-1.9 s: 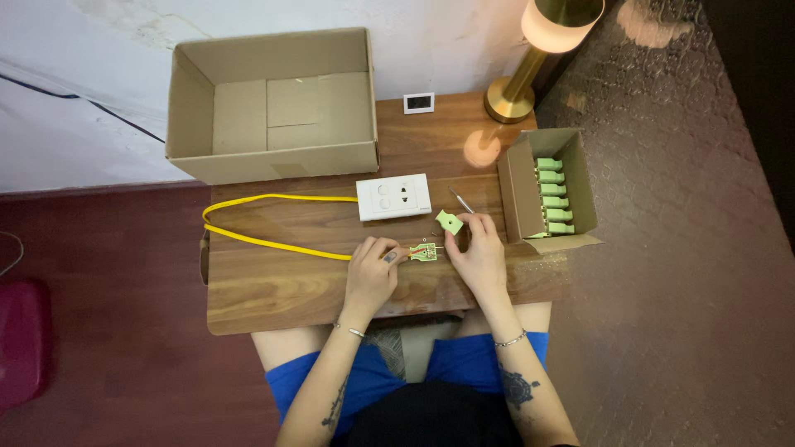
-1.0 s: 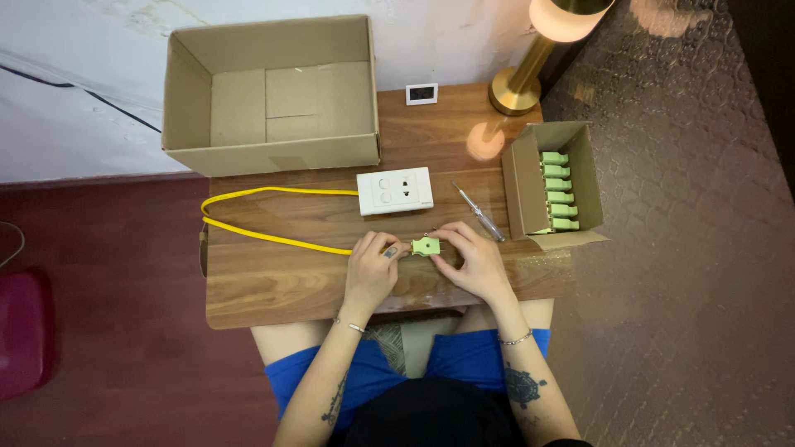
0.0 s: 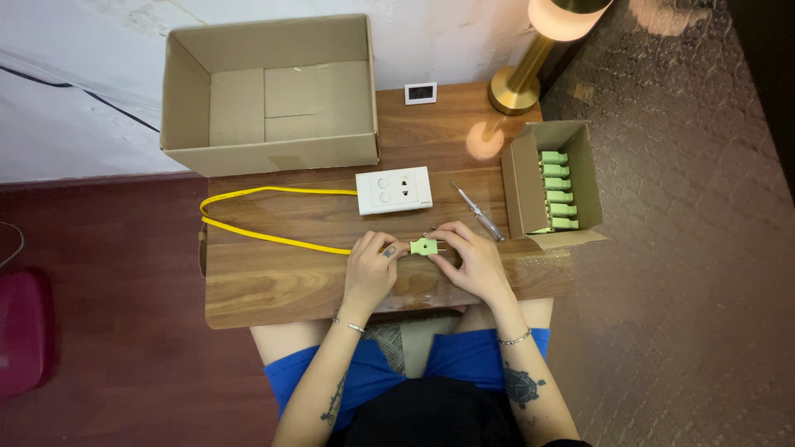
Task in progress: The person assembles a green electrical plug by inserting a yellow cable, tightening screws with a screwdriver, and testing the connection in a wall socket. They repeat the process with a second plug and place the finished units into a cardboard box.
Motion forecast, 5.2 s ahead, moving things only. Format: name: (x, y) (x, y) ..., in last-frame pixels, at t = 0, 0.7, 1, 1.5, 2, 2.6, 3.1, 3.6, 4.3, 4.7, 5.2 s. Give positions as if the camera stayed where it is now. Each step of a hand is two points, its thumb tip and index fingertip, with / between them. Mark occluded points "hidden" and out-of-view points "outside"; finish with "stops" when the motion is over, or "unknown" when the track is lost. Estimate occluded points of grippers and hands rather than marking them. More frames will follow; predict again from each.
left hand: (403, 248)/(402, 250) (400, 248)/(403, 249) (401, 248)/(403, 247) (417, 256)/(422, 248) (419, 254)/(422, 250) (418, 253)/(420, 252) (419, 258)/(420, 254) (424, 258)/(420, 255) (421, 255)/(423, 237) (424, 260)/(420, 243) (428, 255)/(427, 245)
right hand: (429, 256)/(425, 238) (428, 255)/(424, 237) (429, 255)/(425, 237) (428, 256)/(425, 238) (442, 242)/(438, 242) (442, 239)/(440, 241) (441, 252)/(442, 246) (441, 248)/(442, 250) (428, 257)/(428, 239) (429, 261)/(426, 243) (433, 259)/(432, 246)

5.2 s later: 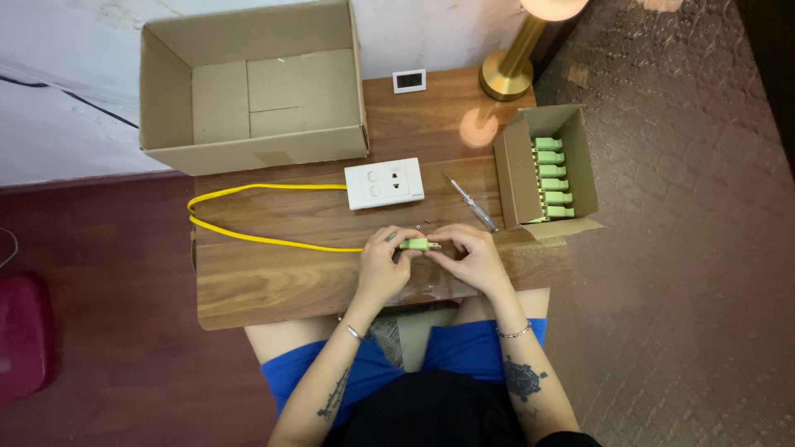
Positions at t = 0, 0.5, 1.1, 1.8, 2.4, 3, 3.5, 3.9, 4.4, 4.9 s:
green plug cover: (416, 243) (417, 242) (413, 240) (418, 247) (419, 246) (419, 247) (432, 228) (451, 220) stops
left hand: (420, 249)/(419, 239) (421, 247)/(417, 239) (414, 245)/(414, 235) (419, 251)/(416, 241) (397, 251)/(397, 247) stops
right hand: (425, 252)/(424, 239) (427, 251)/(425, 239) (423, 257)/(428, 232) (421, 254)/(418, 241) (420, 256)/(419, 236) (418, 257)/(417, 237) (429, 237)/(432, 216) (446, 228)/(454, 212) (425, 243)/(426, 240) (419, 250)/(424, 243)

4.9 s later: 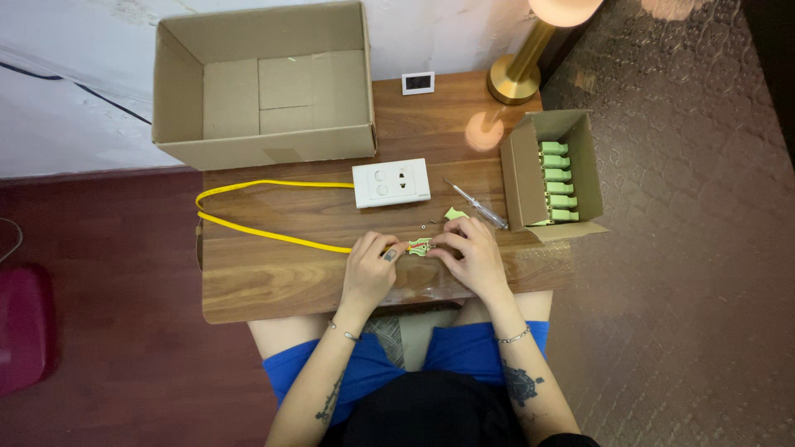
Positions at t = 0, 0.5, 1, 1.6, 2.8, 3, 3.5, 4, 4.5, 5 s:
green plug cover: (456, 215) (456, 215) (456, 215) (456, 215) (456, 215) (456, 215) (457, 220) (455, 223) (425, 244) (422, 247)
right hand: (425, 250)/(430, 244) (428, 246)/(430, 244) (429, 248)/(431, 244) (429, 247)/(428, 242) (426, 246)/(428, 241) (426, 247)/(429, 241) (452, 232)/(461, 213) (451, 233)/(459, 216) (424, 254)/(421, 235) (423, 256)/(421, 237)

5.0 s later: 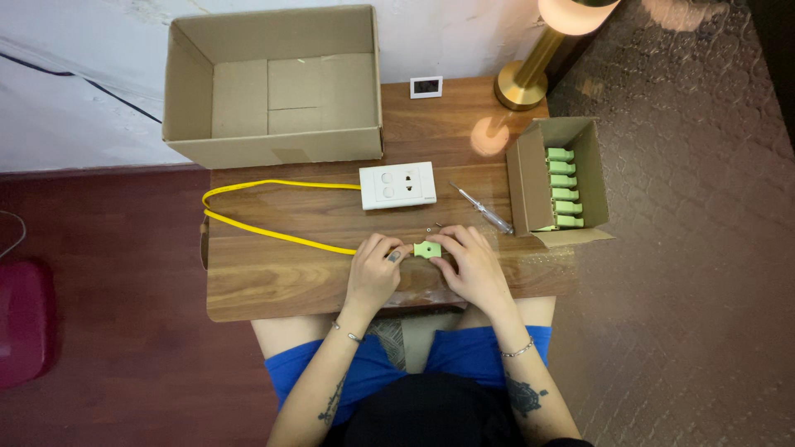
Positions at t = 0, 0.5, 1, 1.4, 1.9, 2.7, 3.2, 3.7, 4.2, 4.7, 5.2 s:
small metal nut: (429, 230) (429, 230) (429, 230) (429, 230) (429, 230) hidden hidden hidden hidden (436, 247) hidden
left hand: (397, 248)/(407, 250) (408, 252)/(411, 244) (426, 254)/(421, 246) (425, 254)/(422, 247) (420, 254)/(425, 252) (423, 232)/(423, 228) (422, 233)/(418, 231) (424, 232)/(418, 230) (426, 250)/(427, 244) (424, 254)/(424, 247) (426, 258)/(424, 252)
right hand: (428, 259)/(426, 240) (431, 263)/(429, 243) (434, 258)/(433, 244) (438, 256)/(440, 250) (436, 251)/(439, 247) (432, 254)/(434, 241) stops

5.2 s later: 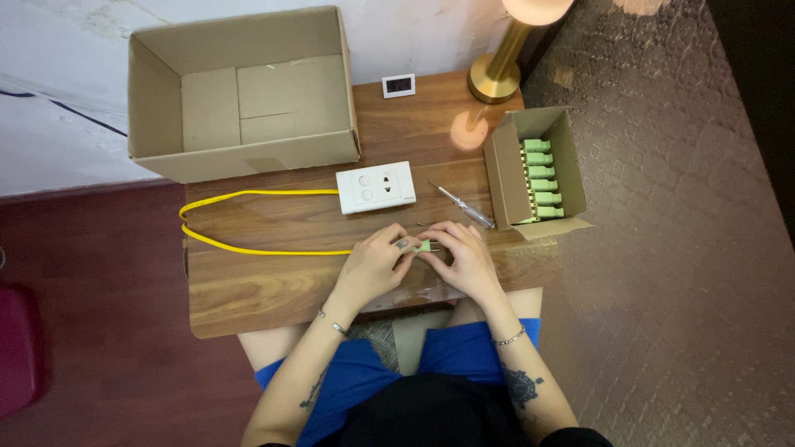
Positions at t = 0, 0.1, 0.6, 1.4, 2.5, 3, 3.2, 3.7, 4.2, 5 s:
green plug body with prongs: (421, 248) (422, 248) (419, 250) (421, 240) (413, 214) stops
yellow cable: (184, 226) (184, 226) (183, 226) (183, 231) (185, 240) stops
left hand: (408, 257)/(407, 251) (407, 258)/(406, 251) (402, 257)/(410, 251) (413, 248)/(414, 234) (410, 222)/(407, 212) (415, 228)/(414, 218) (415, 228)/(416, 218) (416, 228)/(416, 218) (416, 228)/(415, 217) (411, 222)/(408, 212)
right hand: (418, 253)/(417, 239) (417, 253)/(417, 239) (417, 257)/(415, 238) (444, 224)/(433, 219) (420, 227)/(423, 221) (420, 229)/(422, 224) (421, 227)/(422, 223) (418, 227)/(420, 222) (421, 227)/(422, 223) (458, 225)/(467, 208)

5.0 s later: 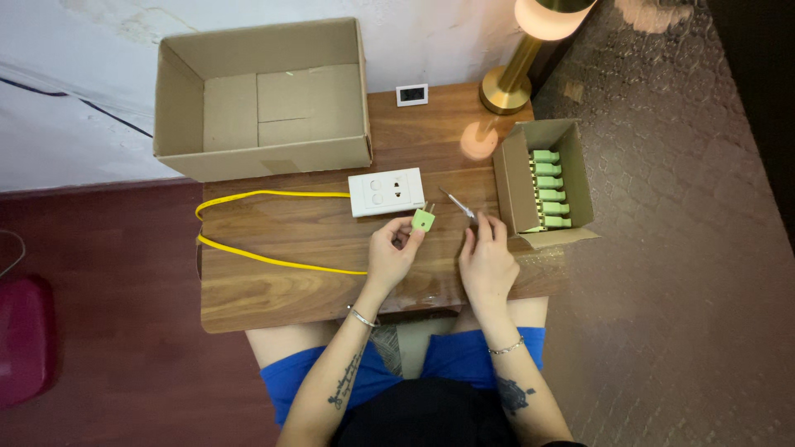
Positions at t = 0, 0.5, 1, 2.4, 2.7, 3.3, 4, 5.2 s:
clear-handled screwdriver: (472, 215) (471, 236) (458, 249) stops
right hand: (465, 233)/(476, 216) (475, 248)/(480, 242) (470, 261)/(463, 253) (464, 254)/(470, 244) (462, 252)/(477, 249) (464, 254)/(477, 244) (466, 253)/(475, 242) (464, 258)/(465, 250)

